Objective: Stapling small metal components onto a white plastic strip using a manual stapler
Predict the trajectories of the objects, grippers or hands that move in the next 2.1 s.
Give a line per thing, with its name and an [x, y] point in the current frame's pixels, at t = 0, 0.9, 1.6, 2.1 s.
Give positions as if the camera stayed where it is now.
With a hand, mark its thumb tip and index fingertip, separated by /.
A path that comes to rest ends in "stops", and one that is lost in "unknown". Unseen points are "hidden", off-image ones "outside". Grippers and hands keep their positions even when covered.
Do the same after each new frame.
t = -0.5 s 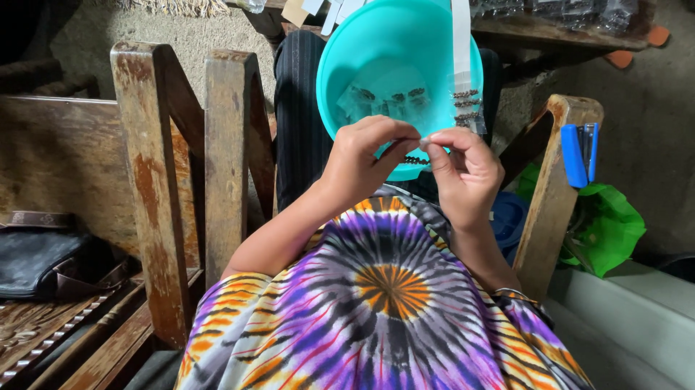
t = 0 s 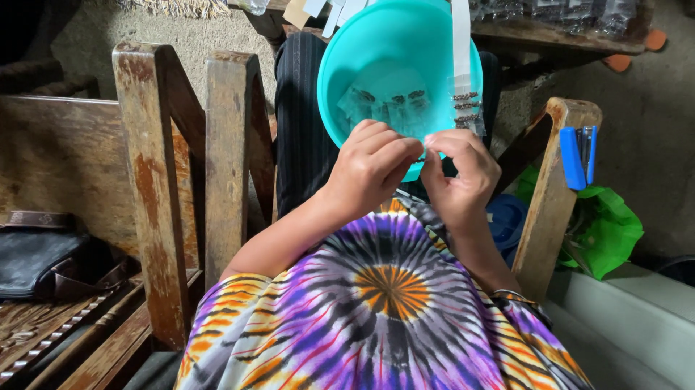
small clear packet of dark pieces: [420, 155] [417, 154] [505, 140] [499, 141]
left hand: [416, 149]/[421, 151] [411, 148]/[409, 153] [404, 95]/[417, 80] [450, 84]/[456, 63]
right hand: [428, 142]/[426, 147] [422, 146]/[423, 151] [524, 141]/[524, 143] [517, 141]/[520, 141]

